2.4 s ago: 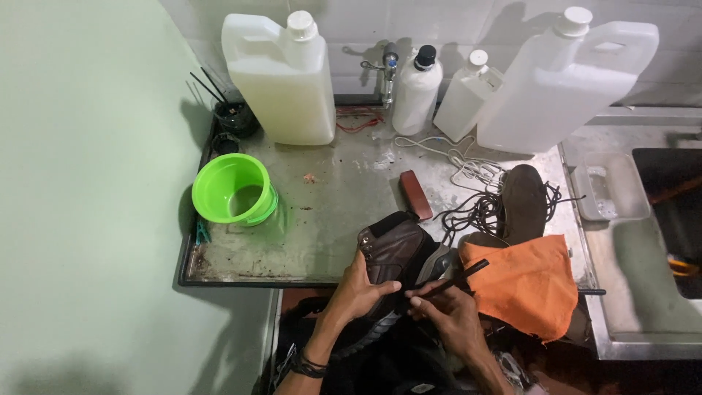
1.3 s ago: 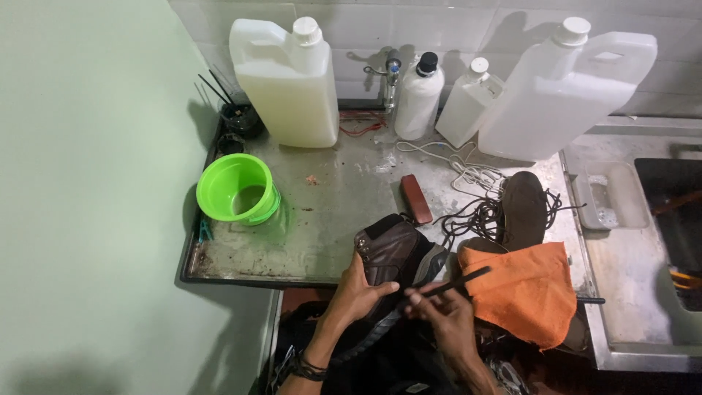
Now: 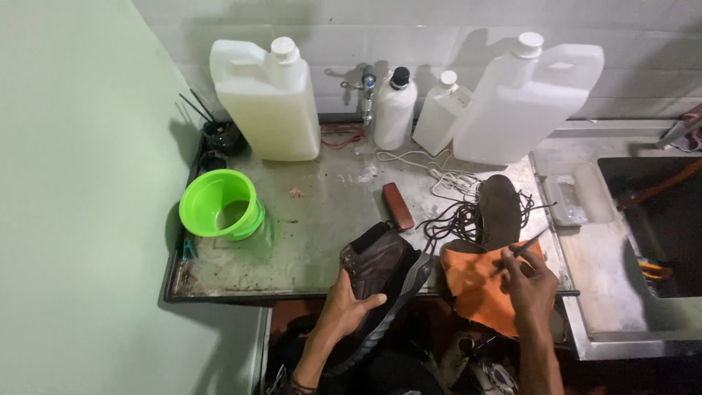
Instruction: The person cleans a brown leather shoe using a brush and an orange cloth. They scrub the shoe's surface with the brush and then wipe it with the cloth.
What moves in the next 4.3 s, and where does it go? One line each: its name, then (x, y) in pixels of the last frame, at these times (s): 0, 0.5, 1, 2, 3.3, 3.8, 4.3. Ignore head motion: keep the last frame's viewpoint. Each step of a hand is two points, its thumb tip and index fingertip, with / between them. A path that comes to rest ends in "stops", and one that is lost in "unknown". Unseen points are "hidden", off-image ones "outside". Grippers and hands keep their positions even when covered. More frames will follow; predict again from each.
brown leather boot: (377, 281) (378, 282) (378, 283) (380, 280) (377, 282) (380, 265) (385, 260)
orange cloth: (485, 287) (485, 287) (485, 287) (516, 291) (403, 287) (414, 274) (419, 266)
thin black brush: (520, 250) (494, 246) (497, 224) hidden hidden hidden hidden
left hand: (384, 294)/(355, 255) (386, 297)/(354, 260) (386, 298)/(349, 266) (384, 298)/(355, 258) (386, 280)/(393, 272) (384, 274)/(396, 274) (389, 291)/(396, 275)
right hand: (505, 250)/(505, 250) (490, 255)/(491, 273) (494, 230)/(499, 227) (575, 249)/(568, 260) (400, 258)/(392, 246) (425, 222)/(395, 233) (437, 225)/(424, 240)

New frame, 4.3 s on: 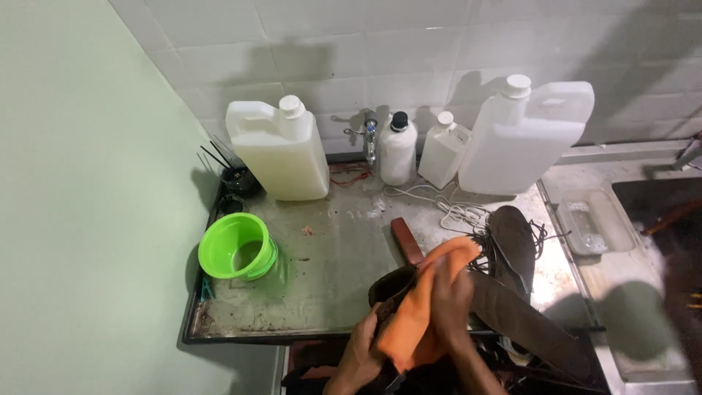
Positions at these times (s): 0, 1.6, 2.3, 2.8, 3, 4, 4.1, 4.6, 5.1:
brown leather boot: (391, 298) (399, 307) (400, 319) (398, 306) stops
orange cloth: (422, 305) (424, 332) (435, 328) (424, 318) (419, 323) (420, 325) (427, 323) (418, 328) (414, 328)
left hand: (396, 330)/(403, 314) (391, 314)/(388, 332) (392, 315)/(398, 324) (393, 312)/(384, 335) (394, 313)/(387, 334) (390, 310)/(388, 327) (393, 312)/(376, 334) (394, 311)/(369, 333) (393, 312)/(378, 338)
right hand: (443, 260)/(431, 276) (434, 310)/(443, 320) (435, 344)/(428, 325) (426, 338)/(417, 315) (423, 351)/(419, 346) (423, 335)/(420, 308) (428, 332)/(424, 296) (414, 323)/(411, 306) (410, 319)/(405, 302)

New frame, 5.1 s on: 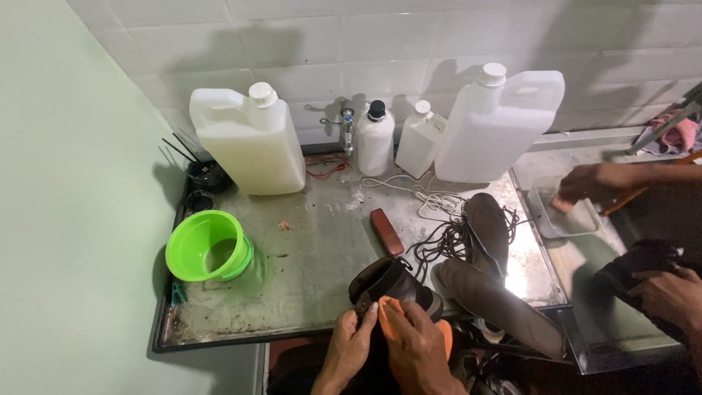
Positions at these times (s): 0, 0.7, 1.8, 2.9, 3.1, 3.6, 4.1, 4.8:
brown leather boot: (384, 296) (381, 313) (386, 298) (386, 312) (384, 311) (374, 306) (379, 305) (383, 303)
orange cloth: (397, 320) (418, 333) (389, 326) (434, 331) (421, 327) (385, 374) (379, 390) (388, 375)
left hand: (375, 305)/(361, 332) (370, 302)/(353, 327) (366, 291)/(358, 319) (391, 305)/(373, 281) (388, 301)/(373, 281) (376, 296)/(360, 281) (379, 297)/(366, 280) (382, 297)/(369, 290)
right hand: (392, 311)/(387, 295) (407, 284)/(410, 275) (376, 323)/(377, 311) (427, 312)/(431, 299) (422, 332)/(416, 311) (374, 371)/(372, 375) (362, 389)/(358, 381) (384, 375)/(373, 364)

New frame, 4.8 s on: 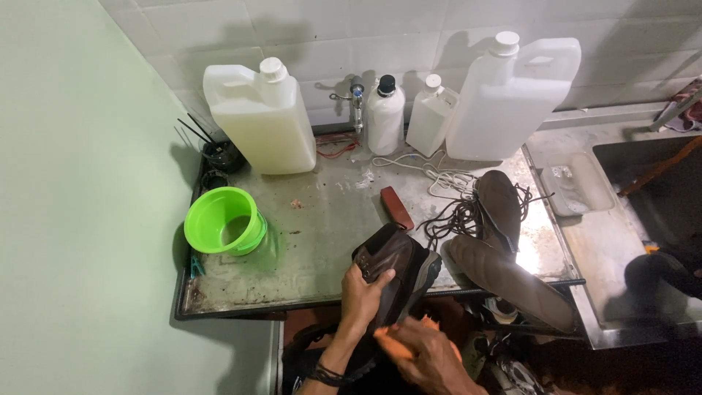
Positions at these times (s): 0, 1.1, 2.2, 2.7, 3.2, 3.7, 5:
brown leather boot: (393, 276) (383, 268) (370, 240) (358, 235) (351, 246) (375, 262) (380, 264)
orange cloth: (397, 342) (435, 318) (413, 315) (410, 339) (403, 346) (430, 315) (399, 339)
left hand: (392, 270)/(379, 265) (386, 287)/(374, 274) (377, 268)/(381, 272) (366, 266)/(366, 275) (360, 275)/(354, 292) (362, 298)/(366, 297) (351, 299)/(365, 282)
right hand: (393, 342)/(383, 332) (421, 304)/(418, 284) (403, 315)/(399, 290) (378, 361)/(364, 342) (388, 349)/(383, 337) (423, 293)/(411, 279) (387, 341)/(382, 336)

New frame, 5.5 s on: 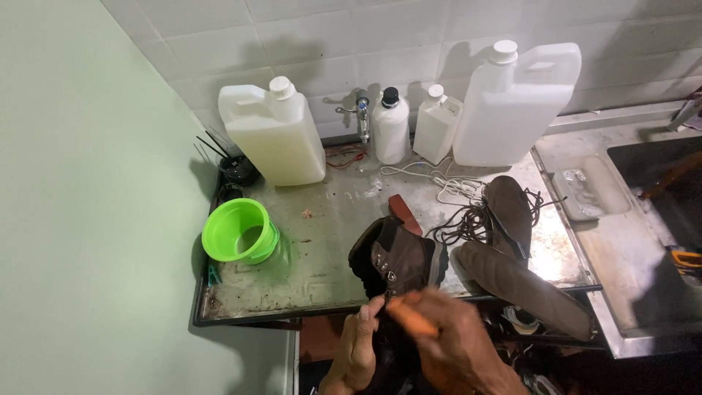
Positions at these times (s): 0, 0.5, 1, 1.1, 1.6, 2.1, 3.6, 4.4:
brown leather boot: (399, 274) (398, 278) (398, 287) (395, 283) (380, 281) (382, 281) (394, 284) (387, 282)
orange cloth: (412, 319) (419, 331) (413, 334) (408, 338) (412, 326) (413, 330) (404, 341) (400, 338)
left hand: (363, 307)/(381, 296) (396, 316)/(395, 324) (377, 326)/(383, 314) (376, 328)/(382, 315) (382, 331)/(380, 308) (383, 323)/(380, 326) (376, 326)/(384, 340) (372, 324)/(383, 331)
right hand: (394, 328)/(388, 319) (401, 331)/(398, 320) (399, 332)/(394, 312) (401, 337)/(391, 314) (396, 319)/(389, 315) (396, 321)/(390, 318) (393, 342)/(387, 323) (388, 340)/(389, 322)

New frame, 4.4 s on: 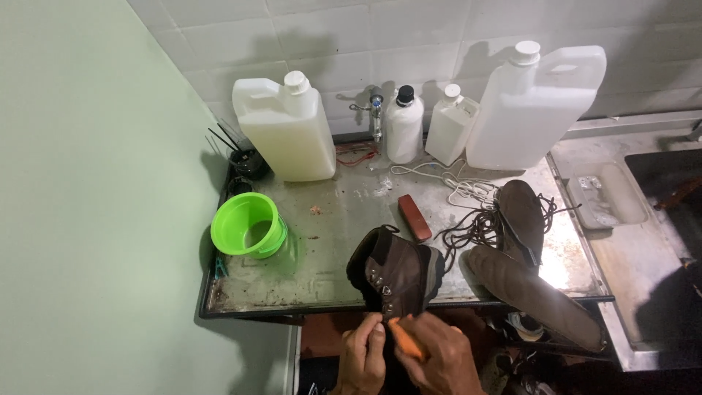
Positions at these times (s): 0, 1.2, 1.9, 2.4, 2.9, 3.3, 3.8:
brown leather boot: (395, 283) (398, 281) (392, 279) (390, 288) (382, 282) (370, 290) (376, 286)
orange cloth: (407, 340) (407, 332) (413, 313) (427, 308) (410, 320) (425, 324) (398, 332)
left hand: (379, 325)/(389, 332) (384, 329)/(393, 313) (378, 324)/(389, 307) (376, 326)/(386, 312) (360, 316)/(374, 299) (382, 320)/(372, 296) (363, 319)/(369, 299)
right hand: (395, 341)/(396, 324) (405, 326)/(399, 309) (400, 312)/(401, 300) (411, 301)/(411, 287) (392, 320)/(389, 310) (411, 322)/(410, 306) (390, 341)/(381, 316)

